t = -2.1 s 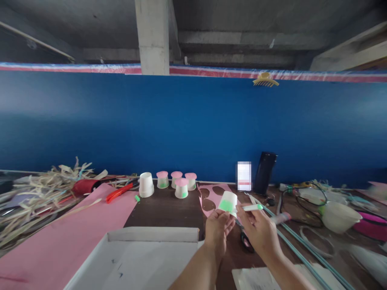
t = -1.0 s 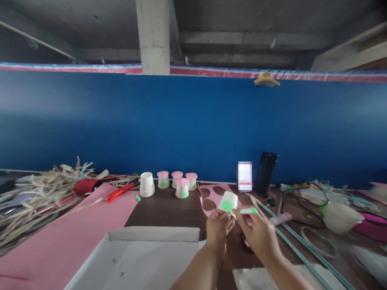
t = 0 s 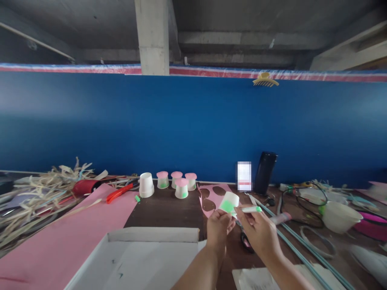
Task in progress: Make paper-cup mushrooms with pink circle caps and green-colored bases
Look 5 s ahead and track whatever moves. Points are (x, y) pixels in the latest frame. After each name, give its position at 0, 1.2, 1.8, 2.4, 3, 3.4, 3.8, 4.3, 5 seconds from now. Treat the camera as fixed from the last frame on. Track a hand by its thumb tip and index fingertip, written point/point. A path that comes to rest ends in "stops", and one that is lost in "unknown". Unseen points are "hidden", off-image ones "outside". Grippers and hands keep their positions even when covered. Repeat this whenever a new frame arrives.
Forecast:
left hand: (234, 212)/(229, 216) (236, 213)/(231, 217) (234, 219)/(234, 220) (234, 218)/(235, 219) (234, 218)/(235, 220) (234, 216)/(235, 214) (223, 207)/(227, 209) (227, 209)/(231, 208) (229, 210)/(233, 209)

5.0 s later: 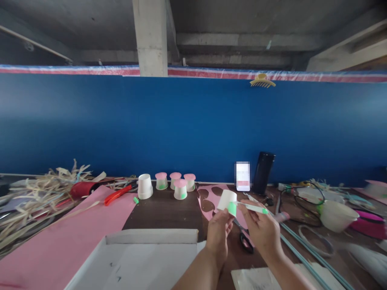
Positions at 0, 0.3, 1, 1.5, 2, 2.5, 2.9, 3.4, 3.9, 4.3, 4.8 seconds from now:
white paper cup with green coloring: (228, 202) (228, 202) (228, 202) (228, 203) (228, 203) (225, 202) stops
green marker with white barrel: (253, 208) (253, 208) (252, 208) (252, 208) (252, 207) (260, 208) (259, 212) (257, 213) (256, 216) (248, 220) (246, 218)
left hand: (228, 210)/(232, 209) (228, 210)/(232, 209) (228, 210)/(233, 209) (228, 210)/(233, 209) (228, 210)/(233, 209) (218, 208)/(221, 207) (214, 205)/(216, 205) (214, 206)/(214, 206) (215, 206)/(217, 206) stops
right hand: (242, 208)/(241, 204) (241, 208)/(240, 205) (240, 209)/(239, 206) (240, 209)/(240, 206) (240, 209)/(240, 206) (248, 209)/(246, 203) (248, 213)/(247, 205) (247, 214)/(244, 207) (246, 216)/(242, 207) (240, 220)/(235, 208) (238, 221)/(233, 210)

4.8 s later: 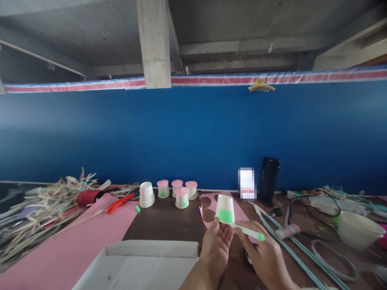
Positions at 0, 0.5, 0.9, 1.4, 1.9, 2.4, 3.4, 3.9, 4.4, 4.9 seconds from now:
white paper cup with green coloring: (225, 209) (226, 209) (227, 210) (228, 210) (228, 211) (229, 211) (231, 214) stops
green marker with white barrel: (249, 231) (248, 230) (257, 228) (256, 228) (256, 228) (256, 230) (255, 228) stops
left hand: (217, 218)/(220, 218) (218, 218)/(219, 217) (218, 217)/(220, 217) (220, 218)/(221, 217) (220, 218)/(221, 218) (221, 218)/(223, 217) (222, 219)/(226, 219) (222, 219)/(226, 218) (222, 219)/(227, 218) (225, 221)/(229, 221)
right hand: (240, 234)/(234, 222) (239, 232)/(234, 221) (248, 227)/(243, 218) (246, 227)/(242, 218) (246, 227)/(242, 219) (244, 228)/(241, 218) (242, 226)/(239, 218) stops

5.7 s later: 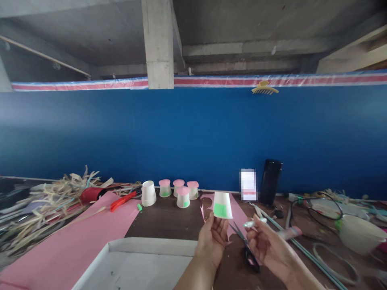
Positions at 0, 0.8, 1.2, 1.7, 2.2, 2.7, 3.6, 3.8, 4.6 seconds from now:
white paper cup with green coloring: (222, 205) (228, 207) (229, 206) (226, 206) (225, 207) (228, 210) stops
green marker with white barrel: (255, 222) (246, 224) (247, 223) (247, 224) (262, 223) (257, 228) stops
left hand: (213, 212)/(215, 214) (218, 216)/(220, 216) (225, 218)/(228, 217) (225, 218)/(227, 218) (221, 217)/(222, 217) (222, 218)/(224, 219) (222, 219)/(226, 221) (224, 220)/(226, 221) (227, 222)/(229, 224)
right hand: (253, 218)/(251, 220) (244, 221)/(239, 218) (244, 221)/(239, 217) (246, 222)/(240, 218) (250, 223)/(248, 217) (247, 229)/(243, 223) stops

